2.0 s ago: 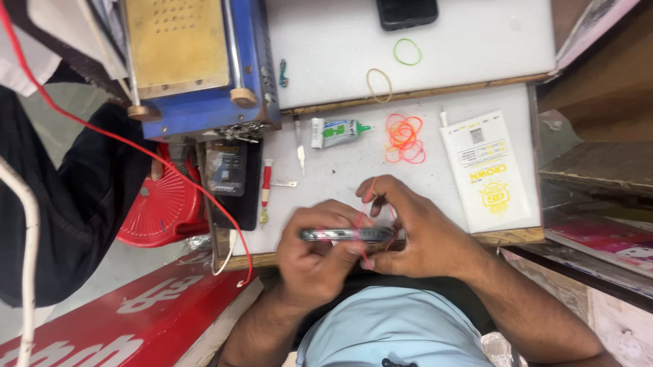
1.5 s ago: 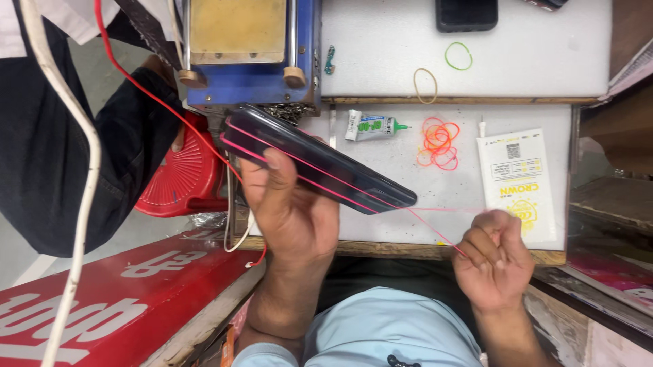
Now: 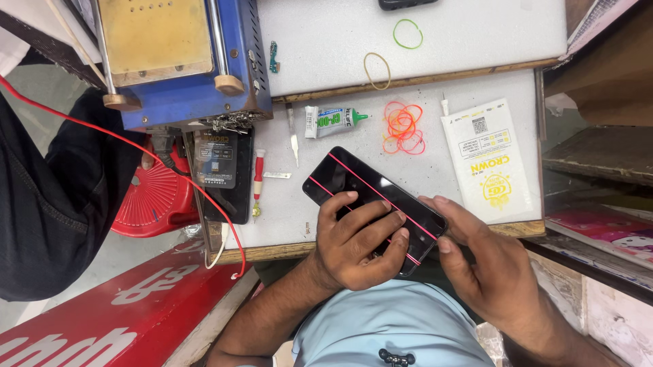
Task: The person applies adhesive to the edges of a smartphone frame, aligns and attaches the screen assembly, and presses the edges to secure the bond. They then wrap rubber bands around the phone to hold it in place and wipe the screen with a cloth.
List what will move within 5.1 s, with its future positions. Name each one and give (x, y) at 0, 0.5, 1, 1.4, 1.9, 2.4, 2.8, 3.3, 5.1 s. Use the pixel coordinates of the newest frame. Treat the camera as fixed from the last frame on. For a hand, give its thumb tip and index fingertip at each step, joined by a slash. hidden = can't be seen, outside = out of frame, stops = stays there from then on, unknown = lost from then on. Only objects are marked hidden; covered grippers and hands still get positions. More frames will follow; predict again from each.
black smartphone: (374, 209) (415, 208) (400, 215) (398, 212) (382, 207) (384, 210) (400, 200) (373, 208) (373, 208)
pink rubber band: (380, 199) (415, 207) (399, 216) (398, 214) (382, 212) (385, 213) (401, 204) (371, 210) (371, 210)
left hand: (397, 233)/(397, 241) (362, 235)/(361, 207) (330, 210)/(324, 205) (337, 217)/(323, 187) (337, 212)/(322, 188) (350, 207)/(335, 191) (353, 221)/(347, 201) (294, 200)/(283, 181) (293, 218)/(291, 209)
right hand: (440, 241)/(444, 196) (458, 215)/(465, 170) (448, 213)/(454, 172) (445, 219)/(453, 177) (430, 232)/(437, 189) (413, 230)/(419, 196) (451, 198)/(445, 178) (464, 183)/(459, 188) outside

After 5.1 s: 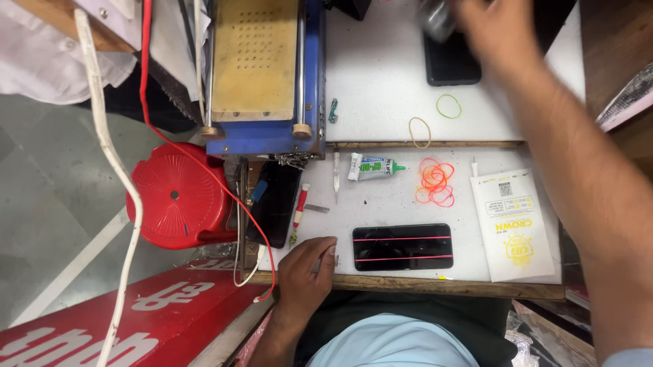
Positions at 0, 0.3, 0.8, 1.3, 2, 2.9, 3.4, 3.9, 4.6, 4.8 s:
clear spray bottle: (439, 18) (391, 76) stops
pink patterned cloth: hidden hidden hidden hidden (324, 217) (302, 278) (303, 303) (320, 239) (349, 91) (355, 98)
left hand: (332, 245)/(331, 237) (345, 247)/(346, 240) (325, 33)/outside (309, 2)/outside (310, 317)/(302, 289) (253, 277)/(262, 269) (315, 328)/(303, 276) (308, 215)/(315, 206) (370, 36)/(382, 34) (373, 44)/(386, 32)
right hand: (449, 16)/outside (382, 106)/(393, 57) (483, 151)/(479, 159) (563, 246)/(534, 253) (341, 274)/(333, 277) (349, 279)/(350, 281) (332, 314)/(340, 313) (345, 212)/(348, 198) (385, 91)/(409, 44) (382, 92)/(406, 44)

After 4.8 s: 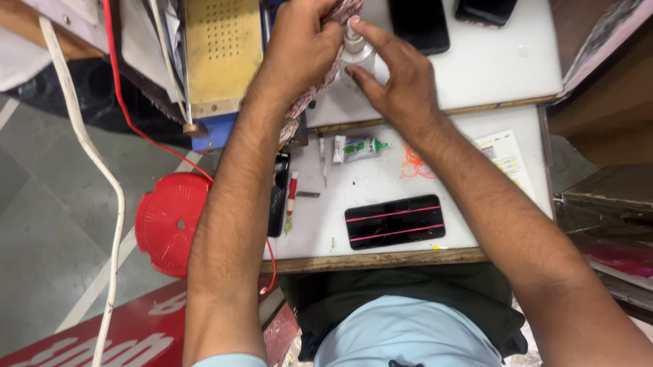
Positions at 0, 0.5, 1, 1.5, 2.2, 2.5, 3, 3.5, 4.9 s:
black smartphone: (395, 221) (395, 221) (395, 221) (395, 221) (378, 224) (403, 216) (416, 209) (424, 209) (418, 217)
pink rubber band: (395, 222) (395, 222) (395, 222) (395, 222) (370, 225) (404, 216) (416, 210) (424, 210) (420, 218)
clear spray bottle: (356, 59) (361, 46) (359, 64) (362, 65) (356, 60) stops
pink patterned cloth: (321, 82) (332, 63) (328, 75) (325, 85) (269, 301) (305, 281) (338, 231) (374, 234) (386, 232)
left hand: (330, 25)/(343, 13) (334, 23)/outside (340, 16)/outside (345, 28)/(369, 2) (251, 305)/(241, 300) (281, 285)/(278, 281) (401, 246)/(405, 236) (398, 191)/(393, 182) (396, 198)/(378, 209)
right hand: (346, 71)/(358, 20) (350, 69)/(364, 18) (351, 76)/(363, 24) (357, 79)/(371, 30) (385, 238)/(364, 199) (394, 215)/(390, 204) (435, 190)/(411, 175) (439, 189)/(421, 182) (433, 193)/(410, 184)

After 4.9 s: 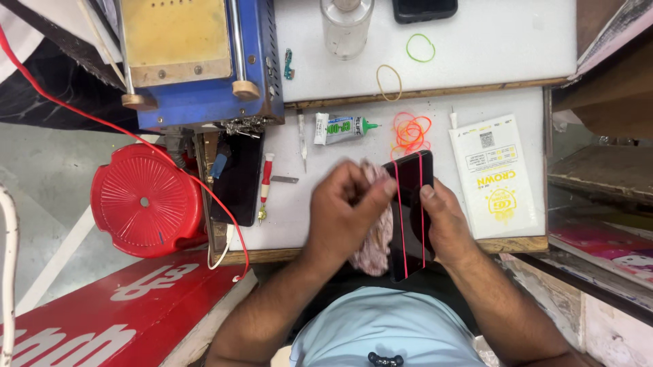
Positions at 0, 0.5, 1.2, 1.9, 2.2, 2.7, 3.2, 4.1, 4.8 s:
black smartphone: (410, 214) (415, 215) (411, 221) (402, 221) (404, 216) (404, 226) (406, 222) (408, 228) (410, 233)
pink rubber band: (411, 214) (415, 215) (412, 221) (406, 221) (405, 216) (405, 228) (409, 227) (407, 228) (409, 233)
pink patterned cloth: (375, 232) (374, 232) (341, 238) (325, 228) (335, 246) (366, 226) (336, 214) (358, 246) (357, 230)
left hand: (387, 195)/(368, 206) (388, 186)/(370, 204) (352, 198)/(341, 190) (401, 222)/(410, 201) (411, 229)/(419, 209) (405, 209)/(412, 188) (404, 218)/(411, 190) (383, 161)/(390, 144) (379, 180)/(379, 189)
right hand: (427, 189)/(402, 176) (429, 190)/(404, 176) (445, 195)/(390, 192) (437, 194)/(383, 192) (451, 188)/(383, 188) (443, 198)/(385, 197) (448, 198)/(390, 196) (455, 197)/(385, 199) (457, 211)/(388, 211)

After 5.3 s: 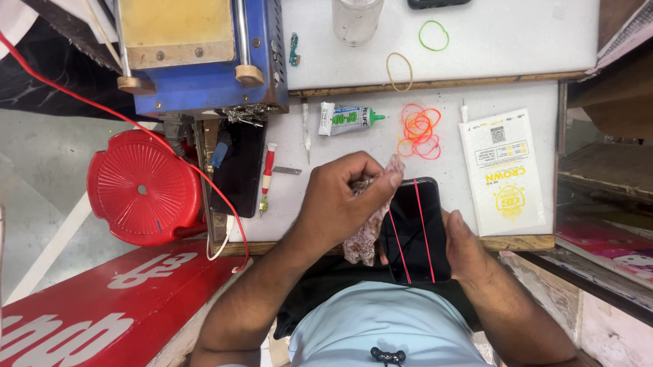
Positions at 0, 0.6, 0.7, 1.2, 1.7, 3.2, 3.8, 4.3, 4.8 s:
black smartphone: (414, 230) (416, 231) (415, 232) (413, 220) (408, 206) (407, 194) (403, 198) (397, 196) (406, 196)
pink rubber band: (411, 230) (413, 231) (414, 232) (411, 222) (403, 198) (402, 189) (400, 193) (390, 185) (398, 179)
pink patterned cloth: (367, 226) (366, 226) (359, 224) (377, 229) (353, 218) (353, 221) (356, 230) (354, 211) (372, 261)
left hand: (391, 177)/(382, 188) (388, 188)/(393, 185) (373, 178)/(381, 167) (405, 195)/(414, 183) (445, 238)/(463, 223) (441, 249)/(444, 234) (441, 252)/(444, 244) (421, 238)/(432, 220) (414, 220)/(426, 200)
right hand: (463, 211)/(391, 208) (468, 211)/(395, 202) (468, 206)/(399, 186) (442, 188)/(400, 189) (463, 179)/(391, 175) (465, 167)/(392, 162) (462, 168)/(390, 163) (454, 173)/(389, 172) (463, 169)/(386, 166)

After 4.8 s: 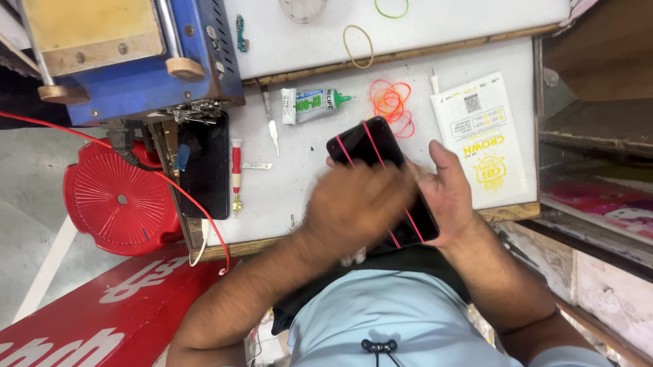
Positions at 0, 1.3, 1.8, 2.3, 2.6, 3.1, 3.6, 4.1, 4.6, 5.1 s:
black smartphone: (384, 181) (437, 168) (445, 156) (422, 176) (396, 189) (399, 192) (401, 187) (421, 172) (430, 179) (443, 171)
pink rubber band: (373, 165) (435, 168) (443, 156) (419, 176) (397, 189) (396, 192) (403, 187) (422, 172) (428, 179) (441, 171)
pink patterned cloth: (353, 253) (400, 210) (405, 217) (390, 254) (376, 261) (347, 246) (341, 255) (347, 233) (386, 253) (393, 261)
left hand: (393, 205)/(402, 184) (406, 215)/(414, 200) (404, 223)/(402, 214) (395, 198)/(404, 177) (396, 210)/(413, 186) (383, 171)/(388, 154) (352, 212)/(363, 182) (379, 256)/(378, 254) (377, 236)/(370, 235) (392, 251)/(381, 249)
right hand: (438, 147)/(360, 153) (489, 147)/(424, 102) (497, 144)/(434, 104) (470, 155)/(400, 120) (441, 167)/(381, 151) (426, 160)/(379, 159) (443, 151)/(376, 140) (471, 142)/(397, 120) (479, 153)/(406, 122) (499, 151)/(427, 114)

